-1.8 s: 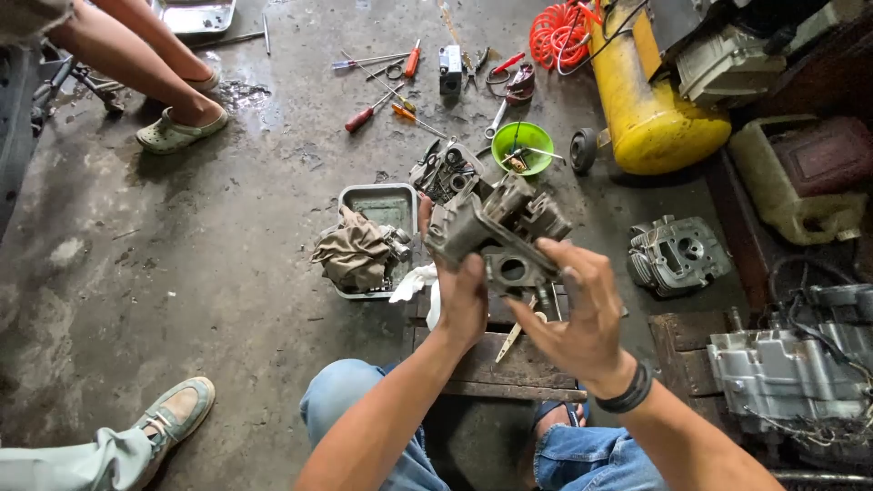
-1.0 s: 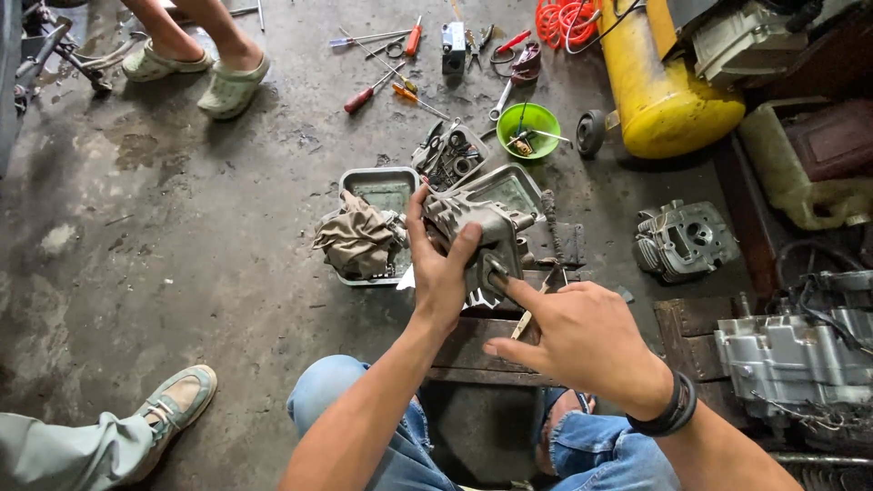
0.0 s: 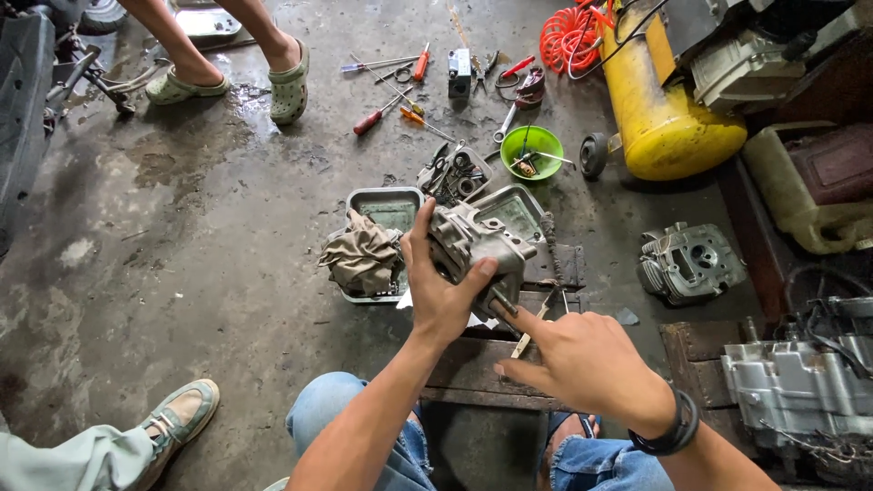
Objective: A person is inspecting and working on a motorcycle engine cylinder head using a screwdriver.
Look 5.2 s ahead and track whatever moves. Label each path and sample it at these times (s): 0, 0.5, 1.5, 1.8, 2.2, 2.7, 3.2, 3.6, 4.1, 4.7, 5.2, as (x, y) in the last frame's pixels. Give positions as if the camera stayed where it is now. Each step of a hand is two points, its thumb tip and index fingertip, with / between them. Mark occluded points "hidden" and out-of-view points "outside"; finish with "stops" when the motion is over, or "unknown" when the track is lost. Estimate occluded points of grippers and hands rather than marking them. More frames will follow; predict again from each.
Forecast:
grey metal cylinder head with protruding studs: (480, 256) (479, 259) (475, 267) (479, 271) (486, 274) (487, 294) (492, 286) (487, 280) (483, 276) (483, 277) (471, 274)
left hand: (490, 259)/(431, 200) (493, 262)/(432, 202) (494, 258)/(437, 211) (432, 243)/(441, 211) (433, 242)/(434, 208) (466, 255)/(456, 226) (515, 291)/(464, 223) (515, 287)/(459, 216) (512, 285)/(453, 215) (514, 285)/(455, 216) (500, 276)/(440, 212)
right hand: (501, 365)/(496, 302) (488, 360)/(490, 306) (502, 352)/(479, 305) (517, 343)/(486, 317) (562, 343)/(520, 308) (589, 350)/(530, 329) (530, 359)/(509, 318) (519, 372)/(496, 320) (520, 369)/(493, 314) (503, 376)/(493, 327) (511, 375)/(501, 318)

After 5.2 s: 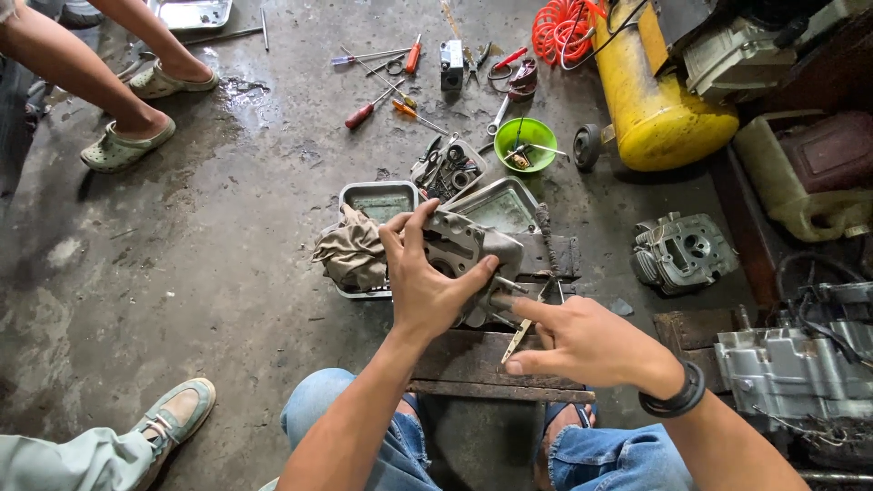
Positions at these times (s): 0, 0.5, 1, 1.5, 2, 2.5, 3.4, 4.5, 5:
grey metal cylinder head with protruding studs: (467, 265) (476, 268) (476, 267) (473, 265) (477, 266) (475, 266) (460, 254) (457, 254) (449, 252)
left hand: (496, 267)/(435, 202) (506, 272)/(446, 206) (504, 269)/(441, 205) (501, 267)/(441, 204) (502, 264)/(449, 206) (497, 263)/(444, 208) (484, 260)/(421, 204) (479, 274)/(409, 213) (467, 272)/(392, 212)
right hand: (508, 365)/(497, 309) (496, 370)/(503, 313) (501, 371)/(505, 314) (502, 379)/(507, 302) (503, 382)/(508, 306) (507, 383)/(504, 303) (564, 307)/(491, 311) (555, 299)/(477, 310) (558, 296)/(470, 301)

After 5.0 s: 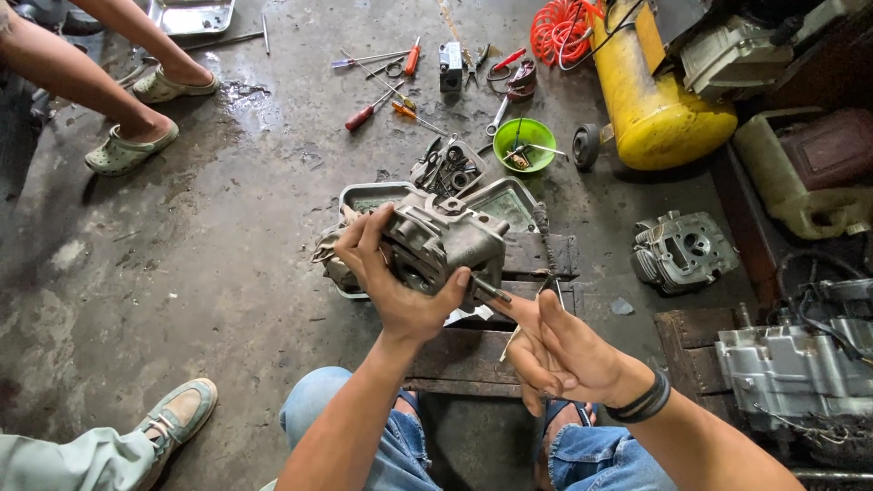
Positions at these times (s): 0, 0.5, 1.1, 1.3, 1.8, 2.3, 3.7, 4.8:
grey metal cylinder head with protruding studs: (445, 248) (454, 249) (456, 248) (438, 247) (473, 273) (410, 221) stops
left hand: (462, 267)/(388, 209) (474, 268)/(400, 212) (475, 264)/(406, 206) (456, 242)/(395, 194) (468, 236)/(438, 217) (417, 214)/(342, 203) (448, 212)/(339, 210) (434, 219)/(338, 216)
right hand: (554, 291)/(467, 298) (551, 294)/(467, 295) (547, 297)/(473, 296) (582, 315)/(501, 304) (523, 320)/(512, 279) (509, 345)/(504, 255) (469, 288)/(475, 218) (493, 311)/(495, 226)

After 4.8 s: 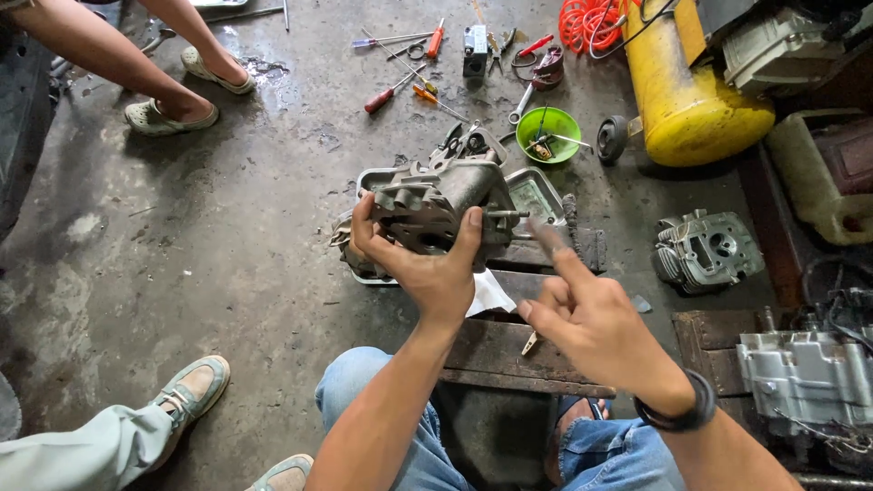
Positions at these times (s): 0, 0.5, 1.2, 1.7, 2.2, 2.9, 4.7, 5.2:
grey metal cylinder head with protruding studs: (442, 211) (439, 213) (438, 214) (437, 216) (447, 219) (432, 215) (470, 226) (499, 236)
left hand: (469, 209)/(371, 202) (463, 208)/(362, 201) (475, 214)/(362, 204) (462, 217)/(363, 207) (463, 216)/(377, 207) (457, 214)/(361, 206) (442, 217)/(369, 193) (466, 244)/(409, 183)
right hand: (524, 307)/(529, 218) (541, 284)/(507, 217) (480, 296)/(488, 251) (497, 321)/(498, 245) (530, 297)/(520, 215) (510, 314)/(522, 237) unknown

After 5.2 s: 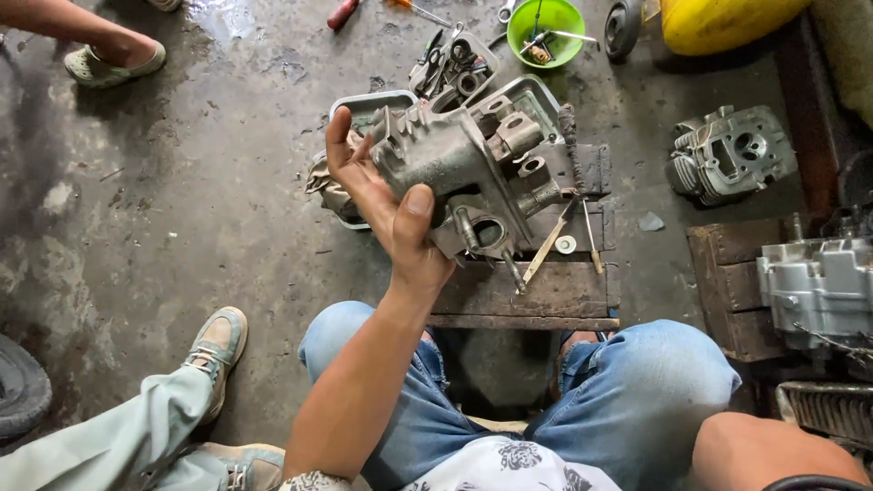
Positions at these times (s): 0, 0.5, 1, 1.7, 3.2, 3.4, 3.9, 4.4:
grey metal cylinder head with protruding studs: (464, 175) (451, 171) (413, 166) (432, 166) (439, 176) (454, 180) stops
left hand: (419, 191)/(345, 116) (426, 211)/(330, 133) (435, 214)/(291, 158) (466, 228)/(321, 164) (475, 225)/(344, 151) (487, 221)/(367, 144) (491, 195)/(383, 121) (484, 177)/(387, 109)

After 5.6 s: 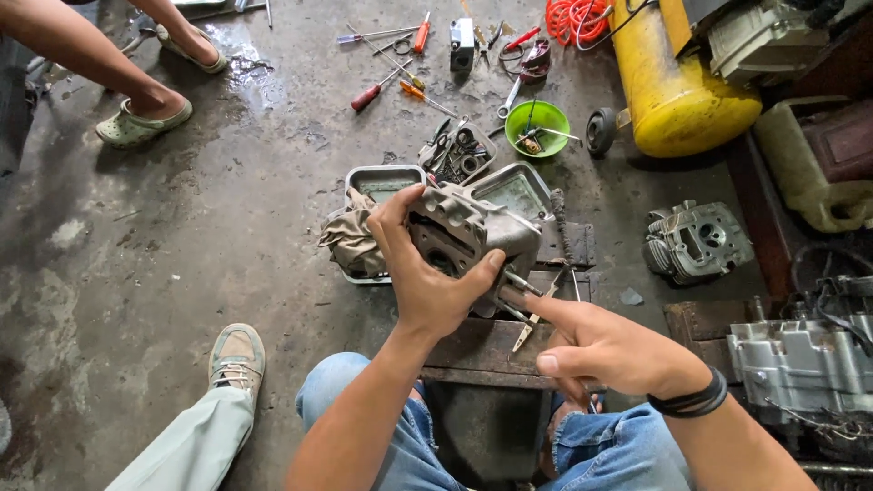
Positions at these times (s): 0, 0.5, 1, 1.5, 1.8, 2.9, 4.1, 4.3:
left hand: (498, 250)/(420, 189) (491, 263)/(420, 202) (494, 262)/(423, 201) (508, 263)/(437, 195) (500, 255)/(440, 195) (499, 253)/(434, 193) (500, 243)/(445, 189) (500, 243)/(446, 190)
right hand: (535, 363)/(499, 295) (531, 373)/(478, 292) (518, 378)/(482, 288) (519, 364)/(500, 299) (518, 350)/(506, 295) (523, 337)/(499, 286) (529, 320)/(503, 281) (530, 321)/(503, 282)

